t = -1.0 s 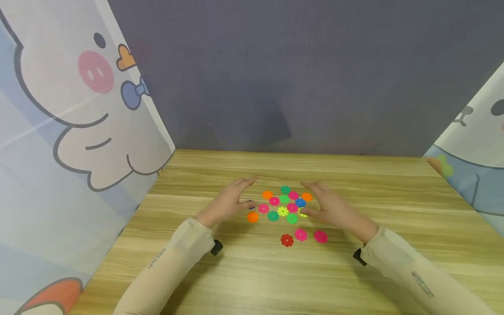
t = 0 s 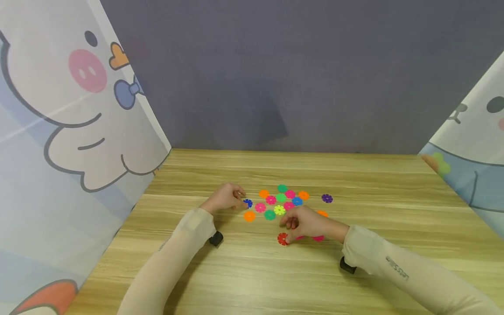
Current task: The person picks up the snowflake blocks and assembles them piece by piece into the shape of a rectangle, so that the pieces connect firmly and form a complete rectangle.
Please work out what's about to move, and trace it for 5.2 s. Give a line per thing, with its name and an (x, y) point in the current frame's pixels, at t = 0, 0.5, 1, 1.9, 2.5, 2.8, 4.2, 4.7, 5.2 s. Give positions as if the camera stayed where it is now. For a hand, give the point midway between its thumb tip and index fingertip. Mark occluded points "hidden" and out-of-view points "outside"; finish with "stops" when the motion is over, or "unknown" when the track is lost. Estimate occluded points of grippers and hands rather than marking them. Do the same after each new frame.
dark blue snowflake block: (248, 203) (248, 202) (244, 201) (249, 197) (257, 200) (261, 202) (270, 203) stops
red snowflake block: (283, 239) (283, 237) (283, 236) (285, 222) (285, 211) (283, 208) (280, 205) (279, 204) (278, 201)
left hand: (245, 205) (246, 208) (242, 204) (246, 199) (255, 202) (258, 203) (268, 207) stops
right hand: (283, 239) (284, 242) (285, 243) (287, 224) (288, 214) (288, 210) (284, 207) (283, 205) (282, 202)

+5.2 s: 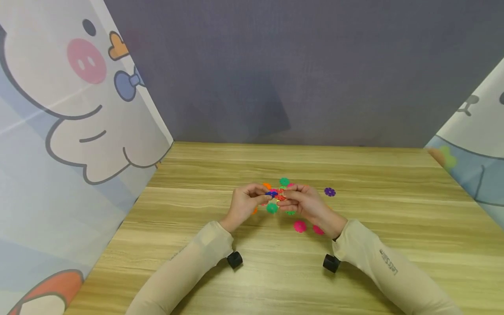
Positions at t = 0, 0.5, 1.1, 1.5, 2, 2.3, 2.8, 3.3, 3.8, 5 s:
dark blue snowflake block: (272, 194) (273, 196) (274, 201) (273, 205) (269, 205) (259, 201) (244, 200) (237, 200) (237, 200) (248, 201)
red snowflake block: (280, 195) (281, 197) (279, 200) (278, 201) (274, 200) (263, 197) (248, 194) (240, 196) (241, 195) (252, 198)
orange snowflake block: (255, 211) (255, 211) (255, 211) (255, 211) (255, 211) (255, 211) (255, 211) (255, 211) (250, 210) (263, 197)
left hand: (270, 198) (272, 200) (271, 203) (273, 205) (269, 205) (258, 201) (242, 200) (234, 201) (234, 200) (245, 201)
right hand: (285, 196) (286, 198) (284, 201) (281, 201) (278, 200) (274, 200) (258, 204) (251, 208) (249, 214) (267, 198)

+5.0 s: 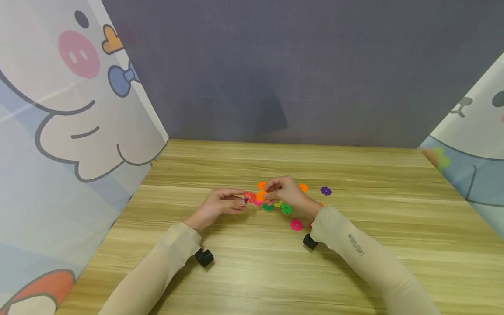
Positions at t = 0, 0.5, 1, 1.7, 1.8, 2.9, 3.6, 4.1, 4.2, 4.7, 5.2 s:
dark blue snowflake block: (245, 200) (248, 203) (251, 205) (253, 207) (254, 207) (260, 205) (261, 204) (262, 206) (261, 206) (257, 204) (251, 206)
red snowflake block: (250, 197) (253, 199) (256, 201) (260, 203) (261, 202) (266, 200) (268, 198) (267, 200) (267, 200) (262, 198) (256, 200)
orange snowflake block: (261, 196) (265, 196) (267, 197) (267, 199) (268, 198) (273, 195) (274, 192) (272, 194) (272, 194) (268, 191) (262, 192)
left hand: (242, 200) (247, 202) (250, 204) (255, 204) (256, 204) (261, 202) (262, 200) (262, 203) (262, 203) (257, 202) (251, 202)
right hand: (264, 197) (267, 196) (269, 199) (271, 199) (271, 198) (276, 196) (277, 193) (274, 196) (274, 196) (277, 193) (285, 200)

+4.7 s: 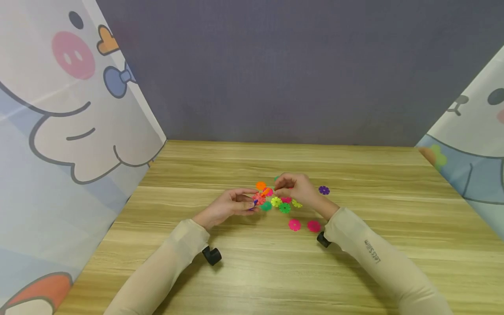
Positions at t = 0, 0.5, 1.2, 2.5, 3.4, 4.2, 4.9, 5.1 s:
red snowflake block: (260, 199) (255, 200) (252, 201) (255, 202) (257, 203) (262, 207) stops
orange snowflake block: (265, 192) (260, 192) (258, 193) (262, 195) (265, 198) (270, 204) stops
pink snowflake block: (295, 225) (295, 225) (295, 225) (295, 224) (292, 214) (287, 200) (284, 201) (283, 201)
right hand: (275, 193) (283, 199) (295, 221) (298, 230) (295, 214) (292, 201) (287, 203) (286, 204)

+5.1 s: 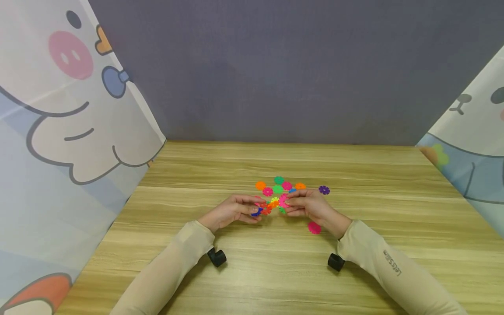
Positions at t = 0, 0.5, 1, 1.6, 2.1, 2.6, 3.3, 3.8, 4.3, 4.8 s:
dark blue snowflake block: (257, 212) (257, 212) (258, 213) (260, 213) (262, 217) (260, 225) (258, 229) (258, 229) (254, 229) (252, 229)
red snowflake block: (265, 209) (265, 211) (266, 211) (268, 210) (270, 212) (268, 218) (266, 223) (265, 223) (262, 223) (259, 222)
orange snowflake block: (272, 206) (272, 207) (274, 207) (276, 206) (277, 208) (274, 211) (270, 215) (269, 216) (267, 215) (264, 214)
pink snowflake block: (283, 201) (283, 203) (283, 204) (283, 203) (284, 203) (281, 206) (277, 208) (276, 209) (273, 209) (270, 207)
left hand: (261, 209) (261, 210) (261, 211) (264, 210) (267, 214) (271, 214) (272, 214) (272, 214) (269, 214) (266, 213)
right hand: (287, 203) (287, 205) (286, 206) (286, 204) (286, 205) (284, 206) (281, 208) (287, 211) (299, 215) (308, 221)

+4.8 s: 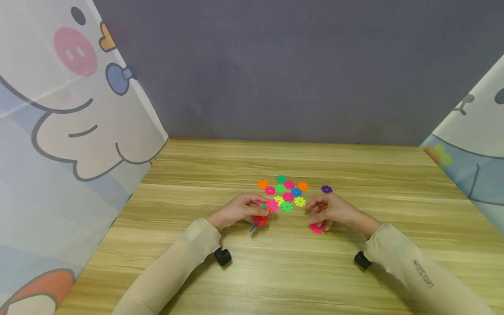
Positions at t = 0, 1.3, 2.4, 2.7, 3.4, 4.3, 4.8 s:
pink snowflake block: (317, 227) (317, 227) (299, 211) (293, 204) (287, 201) stops
right hand: (309, 220) (319, 232) (302, 213) (298, 207) (292, 204) stops

